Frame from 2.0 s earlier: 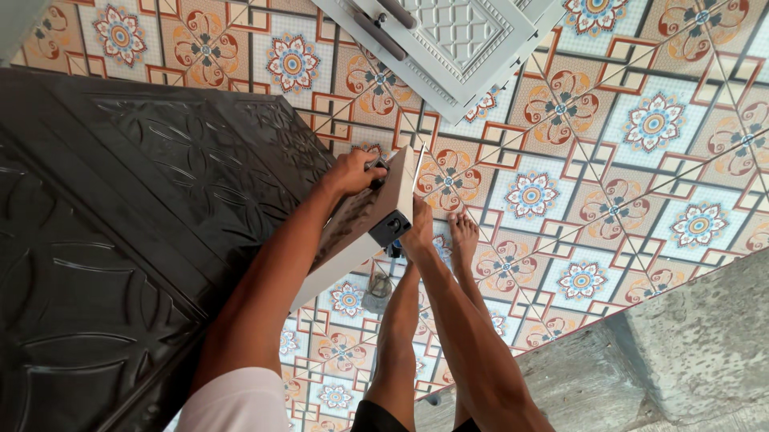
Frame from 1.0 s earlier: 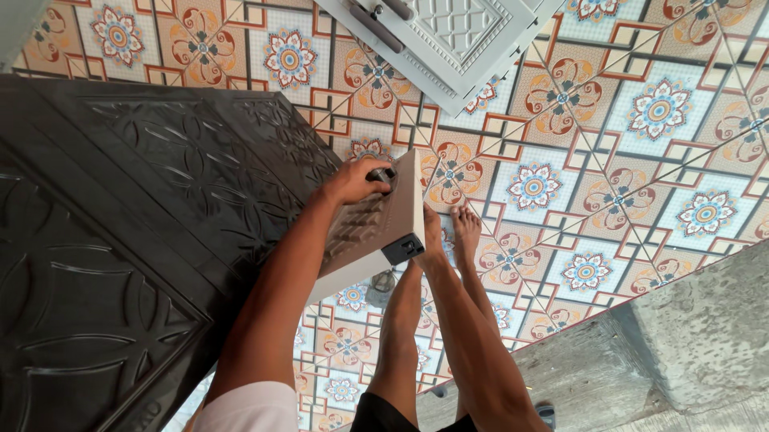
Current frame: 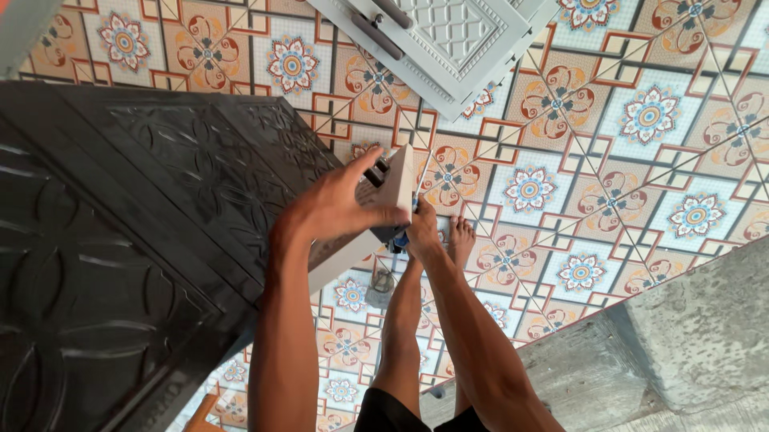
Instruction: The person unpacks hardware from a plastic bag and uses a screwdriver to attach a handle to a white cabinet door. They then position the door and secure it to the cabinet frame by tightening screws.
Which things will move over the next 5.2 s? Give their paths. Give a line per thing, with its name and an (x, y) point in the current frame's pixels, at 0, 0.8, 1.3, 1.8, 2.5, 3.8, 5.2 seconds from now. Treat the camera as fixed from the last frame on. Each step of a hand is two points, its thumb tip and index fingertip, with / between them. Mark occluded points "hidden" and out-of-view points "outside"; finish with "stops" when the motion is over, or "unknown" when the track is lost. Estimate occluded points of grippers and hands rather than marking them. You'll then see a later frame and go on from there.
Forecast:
white cabinet door with dark handle: (387, 194) (358, 176) (358, 177) (353, 181) (352, 196) (367, 238) (377, 236)
blue-handled screwdriver: (418, 192) (412, 214) (412, 220) (409, 221) (417, 227) (431, 247) (442, 253)
left hand: (395, 215)/(375, 149) (372, 208)/(370, 160) (375, 207)/(371, 160) (369, 211)/(365, 164) (367, 217)/(367, 177) (365, 196)/(358, 183) (372, 192)/(366, 180)
right hand: (401, 205)/(400, 196) (418, 229)/(420, 210) (417, 234)/(418, 214) (416, 235)/(415, 215) (426, 235)/(423, 224) (453, 252)/(449, 248) (457, 254)/(448, 248)

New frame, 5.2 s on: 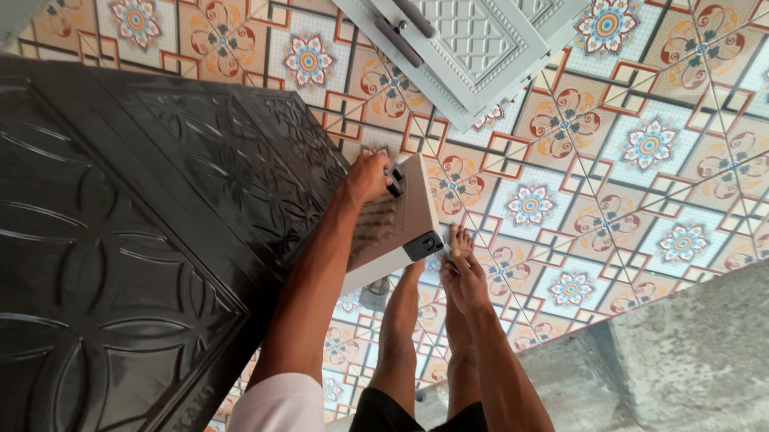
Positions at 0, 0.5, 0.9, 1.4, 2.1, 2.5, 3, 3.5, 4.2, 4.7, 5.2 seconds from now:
white cabinet door with dark handle: (387, 224) (393, 217) (383, 211) (380, 200) (373, 209) (372, 209) (374, 213) (373, 207) (372, 221) (370, 227) (378, 227)
blue-handled screwdriver: (446, 251) (444, 250) (436, 243) (432, 230) (424, 243) (422, 243) (423, 251) (419, 244) (434, 252) hidden hidden
left hand: (390, 181)/(385, 167) (400, 169)/(396, 156) (390, 169)/(389, 154) (385, 159)/(386, 143) (388, 164)/(385, 147) (383, 167)/(380, 149) (386, 169)/(384, 155) (379, 165)/(377, 152) (380, 166)/(376, 154) (382, 171)/(374, 170) (386, 171)/(381, 168)
right hand: (461, 253)/(452, 247) (456, 251)/(443, 259) (456, 245)/(443, 256) (449, 247)/(447, 246) (441, 247)/(447, 235) (437, 244)/(432, 253) (437, 252)/(437, 249) (432, 248)/(428, 236) (439, 251)/(440, 252) (439, 255)/(434, 248) (446, 256)/(441, 259)

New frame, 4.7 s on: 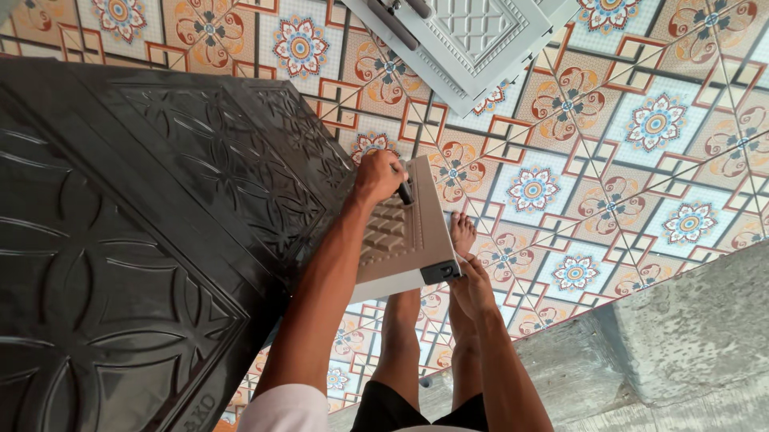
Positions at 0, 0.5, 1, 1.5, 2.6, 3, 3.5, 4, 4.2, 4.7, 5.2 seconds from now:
white cabinet door with dark handle: (394, 230) (402, 230) (406, 222) (410, 223) (421, 195) (472, 138) (448, 109) (371, 148) (363, 143) (358, 70) (348, 63)
blue-handled screwdriver: hidden hidden hidden hidden (469, 225) (487, 182) (484, 153) (539, 184) (514, 138) (451, 77) (458, 79)
left hand: (407, 174)/(399, 172) (411, 174)/(406, 171) (418, 172)/(403, 165) (414, 168)/(399, 165) (457, 151)/(435, 139) (497, 149)/(460, 98) (469, 112)/(459, 79) (470, 248)/(433, 172) (442, 252)/(409, 200) (425, 216)/(407, 162) (424, 216)/(387, 151)
right hand: (463, 259)/(458, 252) (470, 259)/(465, 263) (460, 267)/(460, 264) (463, 256)/(460, 267) (471, 235)/(479, 225) (488, 202)/(498, 188) (498, 157)/(478, 165) (517, 190)/(511, 205) (493, 160)/(498, 153) (442, 100)/(451, 74) (448, 101)/(459, 69)

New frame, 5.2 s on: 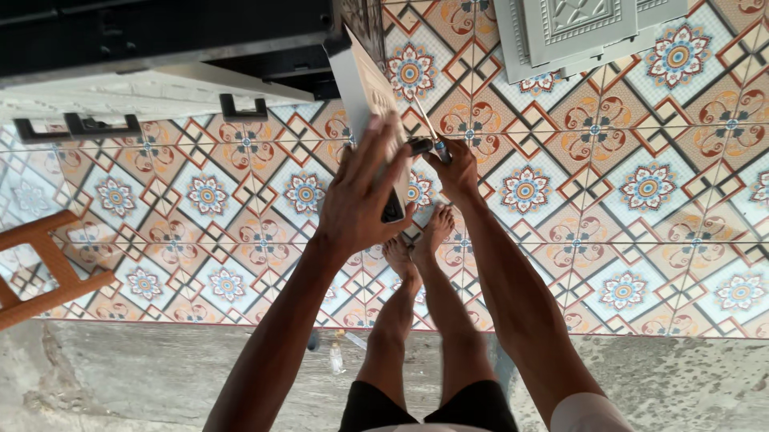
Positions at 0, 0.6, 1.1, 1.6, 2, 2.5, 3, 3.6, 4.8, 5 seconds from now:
white cabinet door with dark handle: (373, 106) (349, 102) (369, 128) (371, 141) (388, 163) (417, 128) (413, 154) (395, 128) (416, 189) (416, 189)
blue-handled screwdriver: (436, 142) (443, 124) (438, 140) (434, 154) (446, 127) (462, 125) (479, 123) (449, 146) (467, 215) (428, 202)
left hand: (413, 203)/(402, 144) (417, 175)/(398, 164) (415, 172)/(404, 164) (419, 182)/(397, 166) (358, 183)/(367, 128) (395, 183)/(391, 135) (391, 184)/(399, 150) (392, 173)/(400, 144) (430, 224)/(432, 200) (409, 220)/(412, 206)
right hand: (428, 154)/(438, 136) (425, 146)/(430, 127) (418, 159)/(417, 155) (423, 166)/(422, 152) (449, 115)/(432, 121) (439, 93)/(431, 91) (468, 133)/(461, 131) (434, 159)/(432, 139) (459, 228)/(448, 204) (454, 224)/(452, 190)

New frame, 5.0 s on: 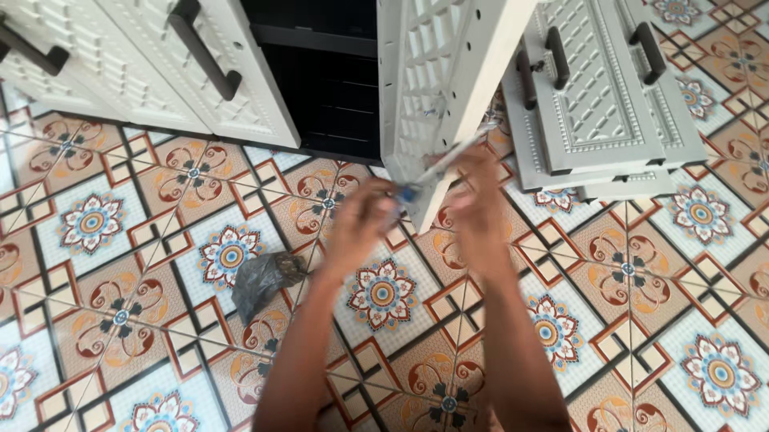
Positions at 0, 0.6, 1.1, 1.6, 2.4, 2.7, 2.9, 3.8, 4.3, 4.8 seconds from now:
white cabinet door with dark handle: (439, 78) (431, 84) (429, 85) (431, 88) (425, 92) (426, 89) (428, 78) (439, 4) (439, 5) (453, 29)
blue-handled screwdriver: (423, 180) (354, 150) (352, 141) (347, 125) (349, 144) (346, 120) (351, 110) (359, 133) (344, 134) (340, 133)
left hand: (387, 194)/(394, 191) (332, 163)/(336, 169) (330, 154)/(331, 158) (328, 133)/(316, 145) (343, 166)/(341, 168) (331, 142)/(331, 135) (312, 120)/(326, 100) (341, 150)/(342, 136) (331, 152)/(324, 152) (334, 157)/(328, 144)
right hand: (468, 179)/(468, 154) (430, 152)/(481, 84) (430, 153)/(482, 84) (430, 153)/(487, 91) (427, 152)/(484, 89) (425, 151)/(484, 89) (423, 153)/(483, 96) (426, 145)/(461, 100) (415, 147)/(479, 96) (426, 157)/(485, 107)

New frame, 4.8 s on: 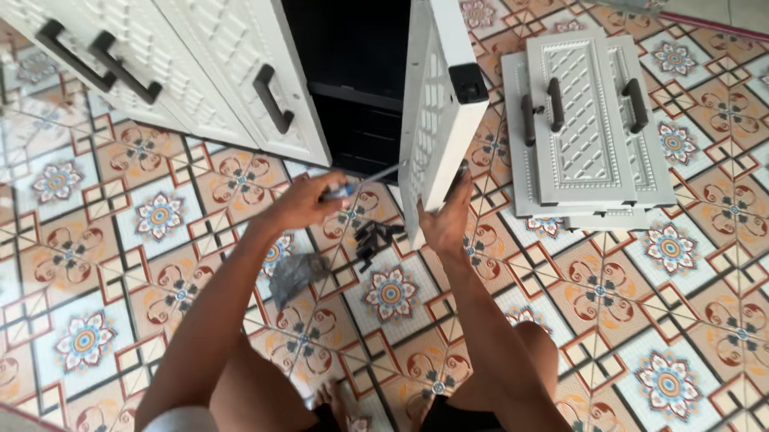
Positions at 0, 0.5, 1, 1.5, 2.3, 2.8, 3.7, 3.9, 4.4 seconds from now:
blue-handled screwdriver: (354, 186) (355, 199) (367, 194) (366, 189) (372, 191) (368, 196) (372, 191) stops
left hand: (349, 204)/(345, 193) (354, 211)/(350, 195) (361, 208)/(354, 198) (357, 196)/(353, 208) (361, 202)/(353, 191) (359, 202)/(360, 206) (362, 203)/(350, 197) (364, 204)/(355, 200) (361, 199)/(353, 208)

